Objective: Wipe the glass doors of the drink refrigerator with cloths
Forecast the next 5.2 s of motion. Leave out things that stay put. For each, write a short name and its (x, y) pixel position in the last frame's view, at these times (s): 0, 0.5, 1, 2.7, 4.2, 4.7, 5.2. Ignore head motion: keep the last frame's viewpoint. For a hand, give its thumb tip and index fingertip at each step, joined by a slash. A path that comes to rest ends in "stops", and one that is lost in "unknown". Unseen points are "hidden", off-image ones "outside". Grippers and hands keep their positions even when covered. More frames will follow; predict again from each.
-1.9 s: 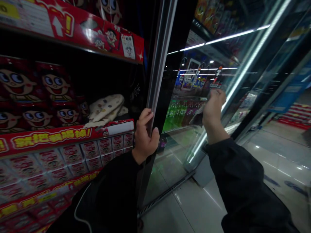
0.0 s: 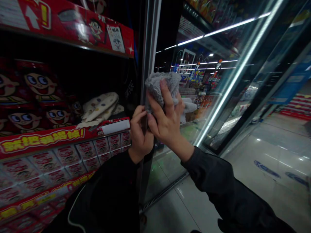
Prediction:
grey cleaning cloth: (164, 92) (208, 88) (208, 107) (209, 110) hidden (158, 139) (190, 124)
left hand: (152, 126)/(147, 113) (157, 129)/(147, 112) (153, 127)/(147, 112) (151, 134)/(147, 116) (152, 129)/(156, 123) (139, 129)/(155, 116) (145, 131)/(155, 113)
right hand: (148, 113)/(143, 94) (193, 102)/(195, 87) (205, 92)/(202, 88) (206, 103)/(206, 99) unknown

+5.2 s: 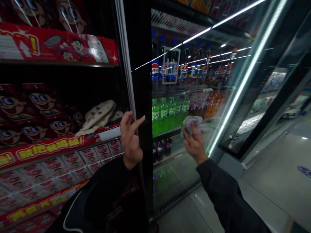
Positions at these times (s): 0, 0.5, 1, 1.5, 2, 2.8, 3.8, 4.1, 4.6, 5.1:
grey cleaning cloth: (193, 126) (203, 132) (155, 151) (186, 139) (206, 134) (164, 153) (154, 159) (155, 161) (209, 135) (194, 129)
left hand: (133, 138)/(143, 119) (136, 137)/(144, 119) (126, 134)/(140, 119) (136, 129)/(138, 120) (137, 133)/(130, 111) (137, 133)/(133, 114) (140, 136)/(133, 117) (141, 135)/(133, 117) (141, 136)/(134, 117) (139, 139)/(134, 117)
right hand: (184, 138)/(180, 129) (197, 132)/(202, 123) (141, 165)/(136, 157) (176, 149)/(172, 141) (205, 129)/(210, 121) (160, 165)/(153, 159) (138, 178)/(134, 163) (150, 175)/(143, 169) (200, 138)/(205, 129) (180, 138)/(188, 126)

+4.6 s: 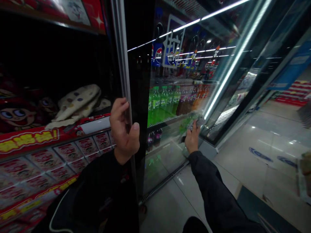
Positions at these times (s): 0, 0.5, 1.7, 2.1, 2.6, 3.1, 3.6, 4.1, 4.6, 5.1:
grey cleaning cloth: (196, 125) (185, 120) (193, 112) (151, 119) (192, 109) (199, 112) (152, 66) (205, 81) (206, 95) (150, 51)
left hand: (137, 127)/(128, 105) (135, 131)/(128, 105) (134, 127)/(127, 105) (125, 134)/(127, 105) (134, 126)/(127, 105) (132, 129)/(127, 106) (128, 132)/(130, 103) (132, 127)/(133, 106) (133, 120)/(127, 102) (133, 122)/(126, 102)
right hand: (188, 129)/(193, 120) (173, 129)/(180, 117) (181, 110)/(185, 98) (138, 141)/(128, 129) (182, 120)/(183, 108) (205, 95)/(196, 97) (127, 104)/(126, 72) (188, 96)/(193, 81) (208, 82)/(205, 81) (133, 94)/(129, 62)

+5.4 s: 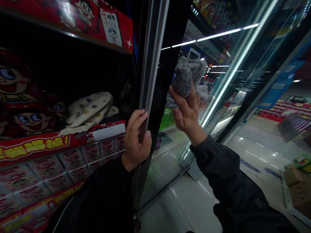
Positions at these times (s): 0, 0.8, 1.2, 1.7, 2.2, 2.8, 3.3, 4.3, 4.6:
grey cleaning cloth: (187, 79) (170, 97) (161, 106) (203, 105) (197, 113) (189, 122) (200, 127) (190, 134) (194, 143)
left hand: (149, 132)/(148, 114) (142, 140)/(146, 115) (139, 143)/(143, 116) (143, 138)/(145, 116) (144, 138)/(146, 116) (144, 137)/(145, 116) (147, 136)/(146, 116) (145, 138)/(144, 115) (151, 138)/(145, 114)

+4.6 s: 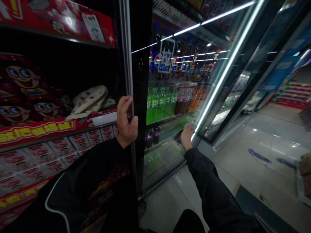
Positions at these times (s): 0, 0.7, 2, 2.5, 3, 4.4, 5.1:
grey cleaning cloth: (187, 130) (142, 150) (148, 143) (186, 122) hidden (180, 108) (181, 102)
right hand: (186, 125)/(189, 118) (131, 164)/(125, 154) (130, 158)/(136, 144) (179, 130)/(179, 121) unknown

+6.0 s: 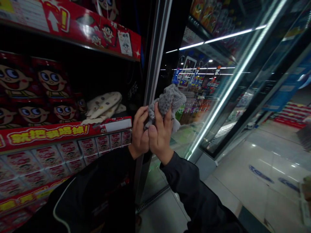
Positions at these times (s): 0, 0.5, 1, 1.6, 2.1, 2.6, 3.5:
grey cleaning cloth: (167, 106) (202, 107) (190, 108) (172, 108) (206, 107) (206, 59) (217, 89)
left hand: (148, 131)/(151, 111) (151, 131)/(151, 109) (153, 127)/(150, 109) stops
right hand: (150, 126)/(154, 106) (192, 116)/(197, 105) unknown

